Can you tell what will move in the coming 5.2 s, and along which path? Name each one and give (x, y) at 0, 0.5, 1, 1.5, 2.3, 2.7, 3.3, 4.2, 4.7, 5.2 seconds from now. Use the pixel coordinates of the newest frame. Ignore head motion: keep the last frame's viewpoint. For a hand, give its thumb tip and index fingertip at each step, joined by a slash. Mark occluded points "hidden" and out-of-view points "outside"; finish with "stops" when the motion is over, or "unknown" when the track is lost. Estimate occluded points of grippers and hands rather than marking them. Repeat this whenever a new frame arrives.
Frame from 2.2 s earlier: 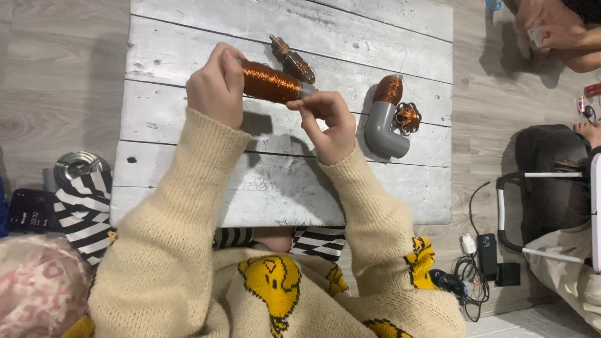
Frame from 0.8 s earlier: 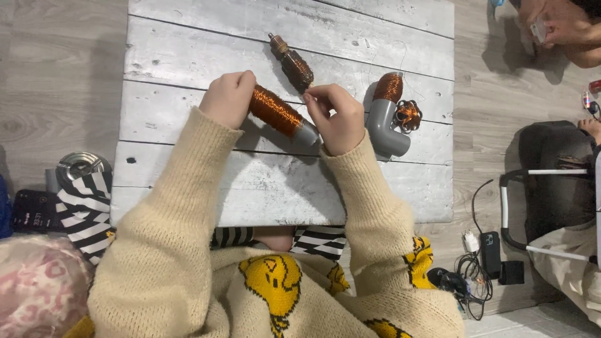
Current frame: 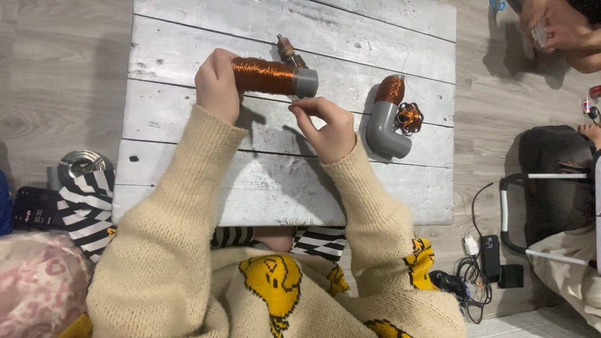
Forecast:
straight gray pipe wound with copper wire: (266, 77) (267, 76) (264, 79) (243, 66) (277, 91) (275, 90) (278, 102) (263, 71) (266, 71) (286, 72)
motor armature with copper windings: (295, 61) (308, 59) (313, 93) (317, 106) stops
left hand: (221, 53)/(240, 65) (228, 54)/(259, 67) (231, 55)/(247, 77) (212, 48)/(231, 70) (235, 58)/(265, 78) (237, 57)/(267, 76) (250, 66)/(263, 85) (213, 47)/(234, 52) (213, 47)/(236, 51) (237, 52)/(259, 44)
right hand: (294, 112)/(297, 106) (293, 117)/(291, 100) (289, 109)/(293, 98) (286, 114)/(289, 106) (281, 128)/(281, 122) (290, 116)/(287, 111) (319, 101)/(318, 107) (304, 106)/(306, 98) (309, 100)/(307, 93) (325, 86)/(334, 77)

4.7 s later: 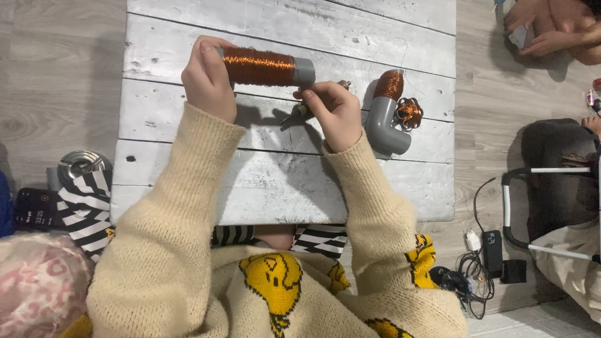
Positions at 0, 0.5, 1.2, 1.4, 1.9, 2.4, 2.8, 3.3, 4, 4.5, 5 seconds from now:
straight gray pipe wound with copper wire: (262, 68) (282, 68) (307, 72) (293, 64) (294, 62) (302, 67) (298, 61) (296, 73) (301, 73) (295, 67) (297, 68)
motor armature with copper windings: (312, 106) (312, 106) (326, 118) (327, 124) (319, 149) (315, 153) stops
left hand: (207, 45)/(231, 48) (231, 49)/(254, 40) (276, 68)/(275, 84) (257, 55)/(257, 81) (262, 61)/(260, 80) (274, 78)/(276, 79) (267, 65)/(267, 74) (260, 58)/(247, 85) (273, 89)/(277, 81) (265, 73)/(269, 73) (271, 78)/(272, 69)
right hand: (306, 96)/(304, 89) (322, 82)/(331, 73) (343, 79)/(341, 78) (328, 89)/(331, 74) (321, 94)/(332, 70) (322, 92)/(339, 71) (312, 97)/(336, 67) (313, 99)/(326, 84) (321, 95)/(333, 76) (323, 96)/(330, 70) (326, 93)/(331, 70)

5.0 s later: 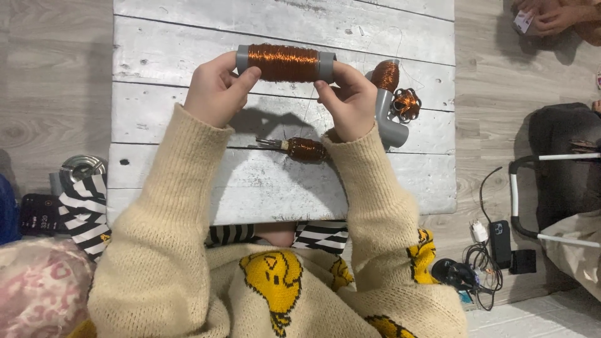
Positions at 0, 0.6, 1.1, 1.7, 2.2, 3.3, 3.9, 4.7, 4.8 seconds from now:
motor armature with copper windings: (306, 149) (306, 149) (306, 149) (306, 149) (306, 149) (297, 151) (296, 154) (291, 156) (291, 156)
left hand: (259, 75)/(260, 65) (246, 71)/(243, 74) (245, 65)/(242, 69) (242, 60)/(235, 68) (239, 56)/(233, 68) (249, 65)/(251, 59) (250, 63)/(252, 60) (253, 59)/(251, 61) (254, 59)/(253, 62)
right hand: (316, 87)/(320, 63) (318, 81)/(319, 62) (316, 85)/(319, 62) (309, 95)/(313, 62) (307, 92)/(311, 70) (318, 82)/(321, 66) (319, 85)/(322, 66) (312, 87)/(320, 60) (311, 86)/(321, 59)

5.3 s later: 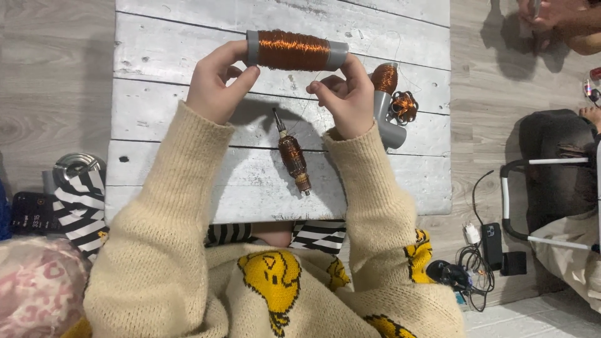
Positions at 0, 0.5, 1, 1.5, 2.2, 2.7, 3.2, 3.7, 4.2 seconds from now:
right hand: (313, 88)/(329, 55) (309, 93)/(324, 54) (310, 88)/(324, 60) (316, 85)/(326, 61) (309, 92)/(323, 60) (319, 81)/(327, 61) (315, 85)/(322, 60) (323, 85)/(324, 61) (308, 92)/(319, 63)

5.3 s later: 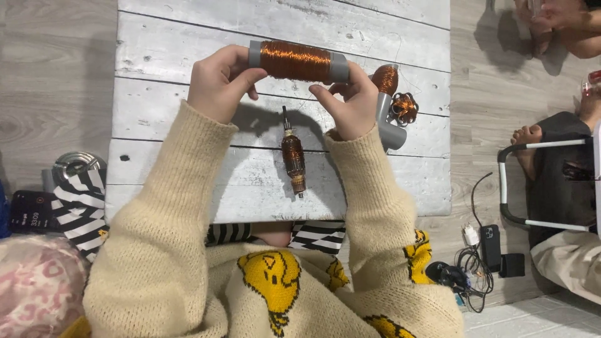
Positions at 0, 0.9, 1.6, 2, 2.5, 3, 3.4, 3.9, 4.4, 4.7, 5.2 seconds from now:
motor armature with copper windings: (293, 155) (293, 155) (293, 155) (277, 151) (280, 152) (277, 151) (265, 145) stops
left hand: (263, 74)/(263, 61) (261, 69)/(259, 57) (263, 77)/(262, 52) (261, 69)/(258, 51) (262, 66)/(260, 53) (264, 77)/(263, 59) (263, 75)/(261, 59) (264, 75)/(262, 60) (262, 71)/(259, 56) (256, 62)/(253, 57) (264, 83)/(266, 57)

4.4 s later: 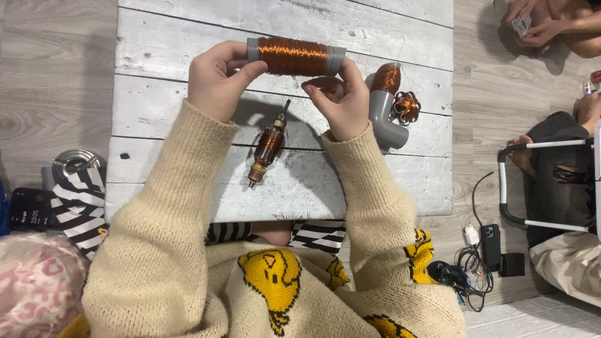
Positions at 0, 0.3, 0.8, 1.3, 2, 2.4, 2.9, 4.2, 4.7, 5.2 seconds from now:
left hand: (263, 69)/(260, 53) (257, 59)/(254, 55) (265, 81)/(268, 54) (259, 59)/(258, 55) (266, 68)/(265, 56) (271, 79)/(273, 68) (266, 75)/(272, 61) (265, 80)/(271, 60) (268, 73)/(267, 57) (268, 85)/(274, 63)
right hand: (306, 90)/(321, 60) (306, 88)/(321, 65) (315, 87)/(329, 59) (313, 84)/(328, 58) (315, 81)/(328, 58) (317, 81)/(328, 56) (307, 88)/(326, 58) (310, 87)/(326, 54) (307, 89)/(327, 56) (312, 83)/(334, 54)

